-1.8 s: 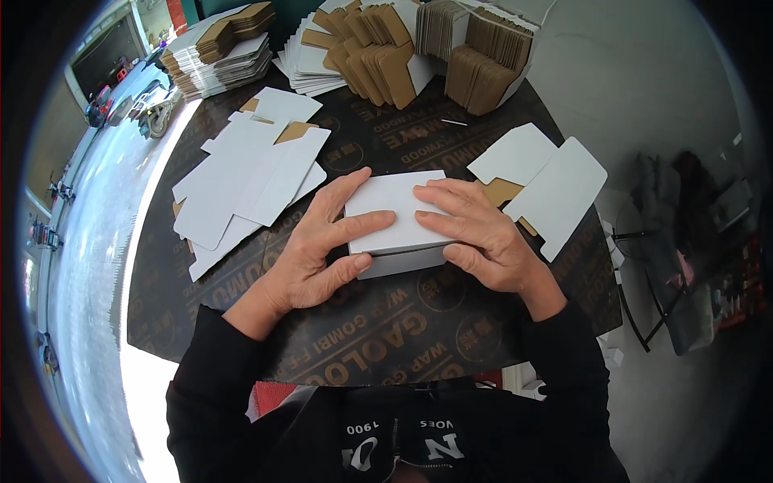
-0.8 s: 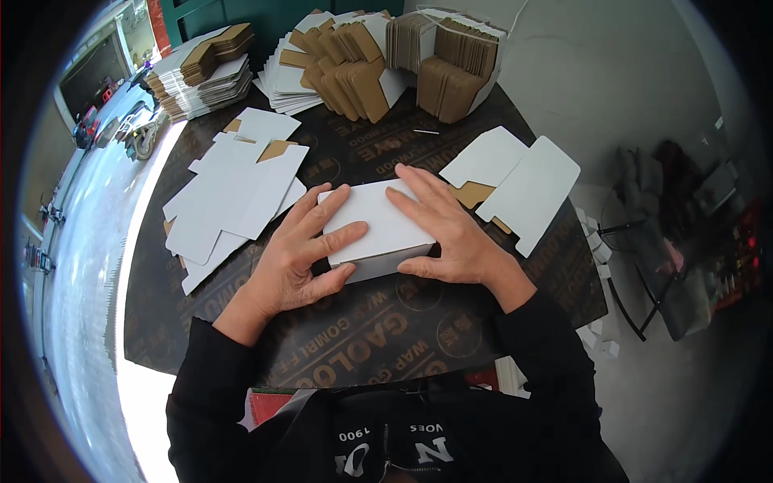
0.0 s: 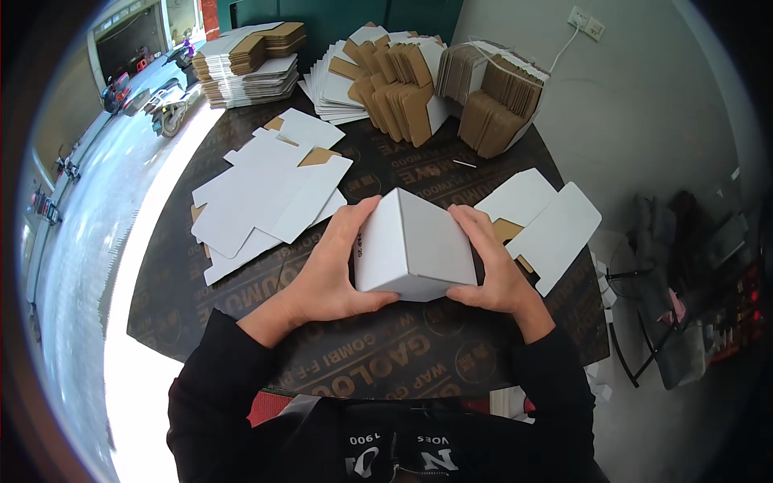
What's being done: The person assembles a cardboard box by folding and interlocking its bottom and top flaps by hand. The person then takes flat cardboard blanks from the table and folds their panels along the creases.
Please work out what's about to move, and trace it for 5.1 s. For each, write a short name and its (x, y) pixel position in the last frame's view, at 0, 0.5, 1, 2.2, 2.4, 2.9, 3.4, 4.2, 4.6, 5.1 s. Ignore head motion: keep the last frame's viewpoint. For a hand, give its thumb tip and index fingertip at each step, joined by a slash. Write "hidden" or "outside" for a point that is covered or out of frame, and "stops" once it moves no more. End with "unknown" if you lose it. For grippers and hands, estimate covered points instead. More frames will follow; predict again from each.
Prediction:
assembled white cardboard box: (413, 245) (434, 239) (400, 247) (610, 166) (636, 225) hidden hidden hidden hidden hidden
flat white cardboard box blank: (271, 193) (271, 193) (271, 193) (271, 193) (271, 193) (271, 193) (271, 193) (276, 187) (277, 171) (429, 178)
left hand: (392, 298)/(378, 201) (392, 303)/(371, 191) (381, 272)/(362, 196) (340, 216)/(359, 208) (347, 223)/(368, 220) (358, 236)/(373, 234) (348, 238)/(357, 231) (258, 237)/(232, 181) (250, 221)/(232, 152) (375, 236)/(364, 140)
right hand: (444, 287)/(452, 208) (465, 274)/(450, 223) (479, 239)/(434, 226) (621, 210)/(582, 189) (615, 209)/(597, 199) (587, 226)/(602, 229) (590, 216)/(610, 207) (483, 245)/(474, 235) (481, 247)/(471, 236) (514, 222)/(495, 210)

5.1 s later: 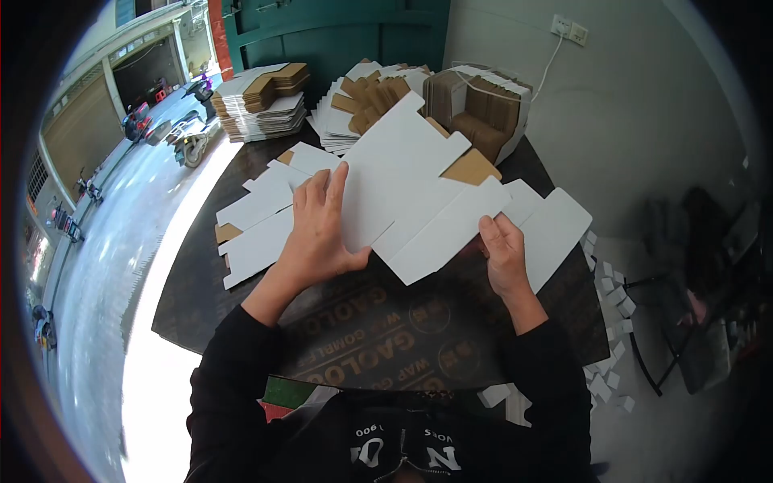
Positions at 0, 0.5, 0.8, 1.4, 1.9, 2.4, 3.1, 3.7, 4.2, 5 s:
flat white cardboard box blank: (408, 193) (409, 199) (388, 189) (406, 222) (408, 222) (404, 226) (412, 217) (406, 231) (405, 251) (406, 287)
left hand: (361, 244)/(344, 165) (323, 208)/(321, 196) (309, 204)/(317, 204) (314, 211)/(320, 211) (323, 221)/(328, 222) (316, 222)/(323, 215) (324, 202)/(339, 202) (332, 219)/(340, 228) (344, 246)/(349, 257) (396, 309)/(392, 252)
right hand: (481, 224)/(467, 216) (488, 217)/(477, 210) (498, 221)/(503, 196) (479, 236)/(490, 198) (473, 233)/(481, 203) (471, 231)/(472, 219) (497, 228)/(489, 208) (486, 234)/(474, 237) (478, 225)/(469, 230) (455, 259)/(460, 271)

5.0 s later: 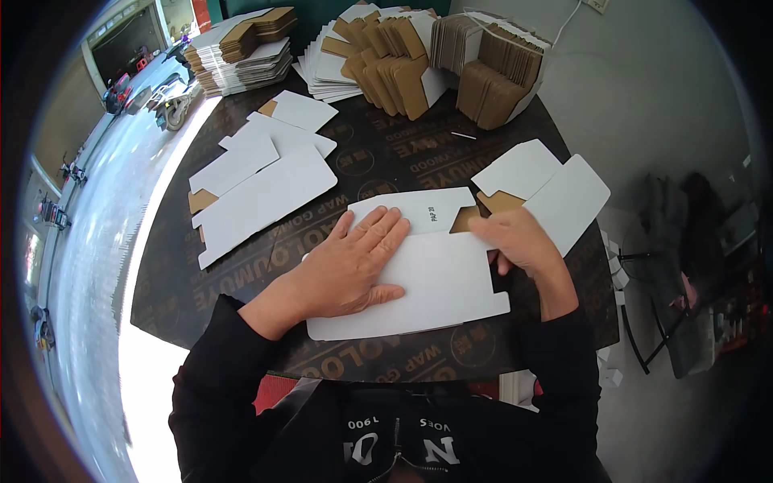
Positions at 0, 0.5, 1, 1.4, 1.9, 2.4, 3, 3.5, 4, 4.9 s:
flat white cardboard box blank: (411, 260) (400, 260) (396, 261) (400, 260) (409, 259) (427, 223) (406, 236) (403, 198) (418, 218) (388, 263)
left hand: (403, 290)/(397, 220) (411, 300)/(397, 230) (410, 274)/(393, 202) (396, 282)/(368, 211) (347, 266)/(321, 247) (353, 224)/(341, 228) (337, 236)/(324, 231) (336, 209)/(316, 210) (351, 244)/(329, 242) (377, 306)/(365, 270)
right hand: (472, 229)/(476, 242) (394, 301)/(410, 237) (392, 304)/(408, 239) (411, 268)/(435, 219) (486, 198)/(494, 185) (522, 175)/(500, 182) (466, 221)/(479, 229) (505, 187)/(497, 188) (552, 166)/(539, 149) (386, 343)/(399, 267)

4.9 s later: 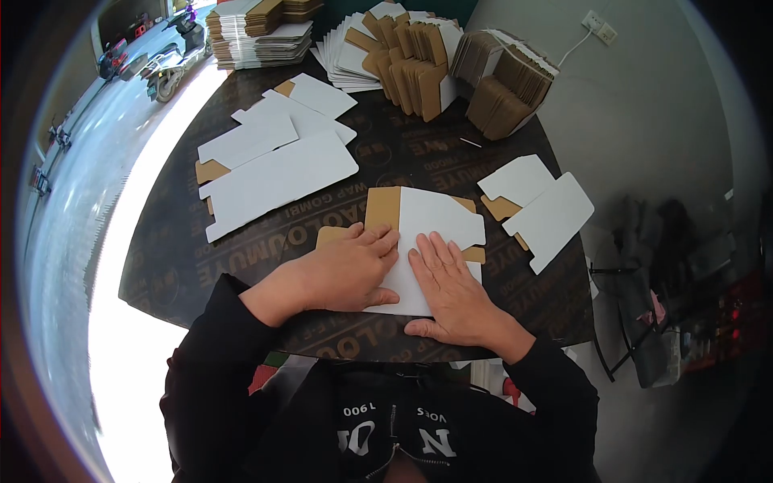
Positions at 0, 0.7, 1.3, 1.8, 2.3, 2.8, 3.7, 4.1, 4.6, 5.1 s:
flat white cardboard box blank: (408, 250) (409, 254) (407, 264) (427, 224) (420, 285) (401, 297) (393, 295) (393, 296) (398, 302) (476, 215)
left hand: (397, 289)/(385, 255) (394, 209)/(388, 225) (402, 212)/(402, 228) (430, 154)/(429, 175) (422, 237)/(427, 254) (405, 309)/(391, 327) (383, 359)/(390, 329) (384, 364)/(387, 335) (383, 355)/(389, 336) (434, 243)/(437, 154)
right hand: (402, 324)/(416, 255) (466, 227)/(473, 206) (459, 240)/(476, 223) (493, 210)/(508, 207) (485, 255)/(496, 258) (433, 288)/(429, 266) (408, 329)/(396, 285) (398, 326)/(389, 274) (443, 369)/(442, 310) (510, 299)/(499, 258)

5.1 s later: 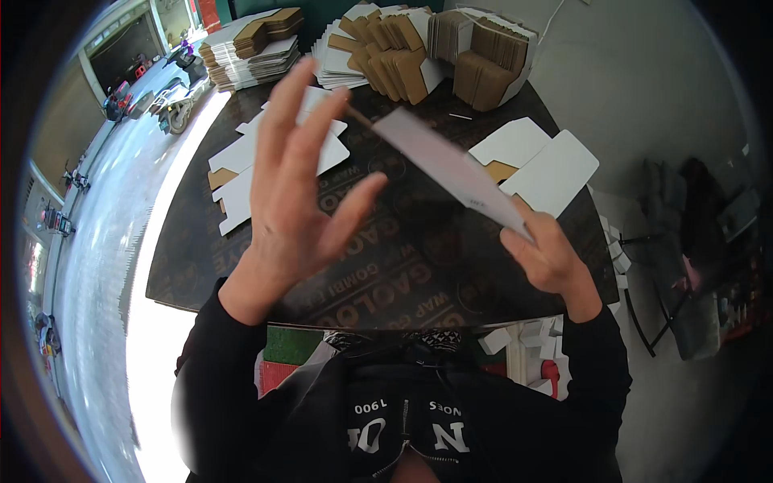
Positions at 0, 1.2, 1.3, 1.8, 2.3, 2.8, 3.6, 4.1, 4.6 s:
flat white cardboard box blank: (444, 167) (410, 163) (407, 163) (417, 147) (429, 188) (456, 131) (417, 176) (401, 164) (394, 168)
left hand: (380, 183)/(353, 101) (383, 173)/(380, 159) (382, 173)/(379, 160) (369, 164)/(371, 165) (372, 189)/(372, 189) (270, 117)/(308, 121) (377, 210)/(394, 187) (394, 187)/(389, 186) (405, 203)/(409, 192)
right hand: (495, 247)/(477, 206) (461, 182)/(449, 162) (461, 184)/(449, 163) (472, 158)/(461, 148) (474, 169)/(476, 176) (498, 145)/(486, 138) (474, 178)/(462, 182) (438, 181)/(451, 182) (423, 187)/(451, 169)

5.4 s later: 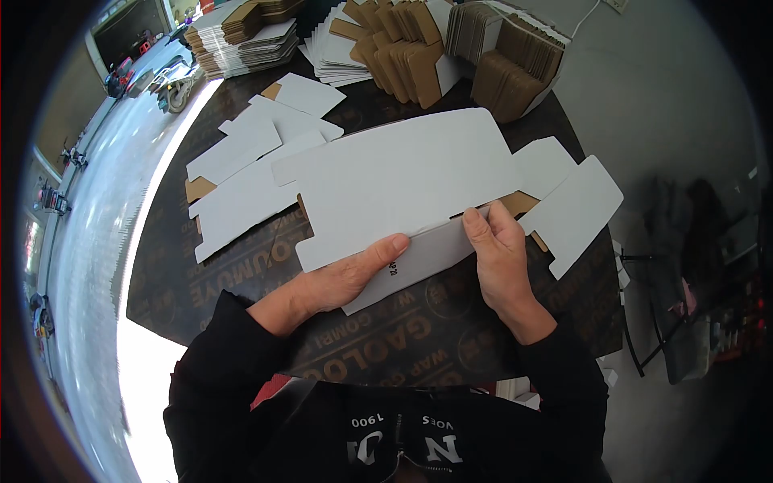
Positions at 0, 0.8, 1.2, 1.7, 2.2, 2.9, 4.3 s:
flat white cardboard box blank: (401, 203) (414, 203) (432, 203) (433, 205) (425, 201) (445, 202) (441, 180)
left hand: (403, 244)/(395, 235) (404, 250)/(401, 230) (395, 243)/(408, 229) (394, 243)/(401, 232) (396, 247)/(404, 244) (394, 251)/(408, 238) (384, 232)/(389, 226)
right hand: (464, 214)/(463, 225) (491, 205)/(476, 217) (504, 192)/(490, 210) (509, 193)/(493, 202) (502, 193)/(487, 203) (505, 197)/(492, 195) (504, 191)/(481, 193)

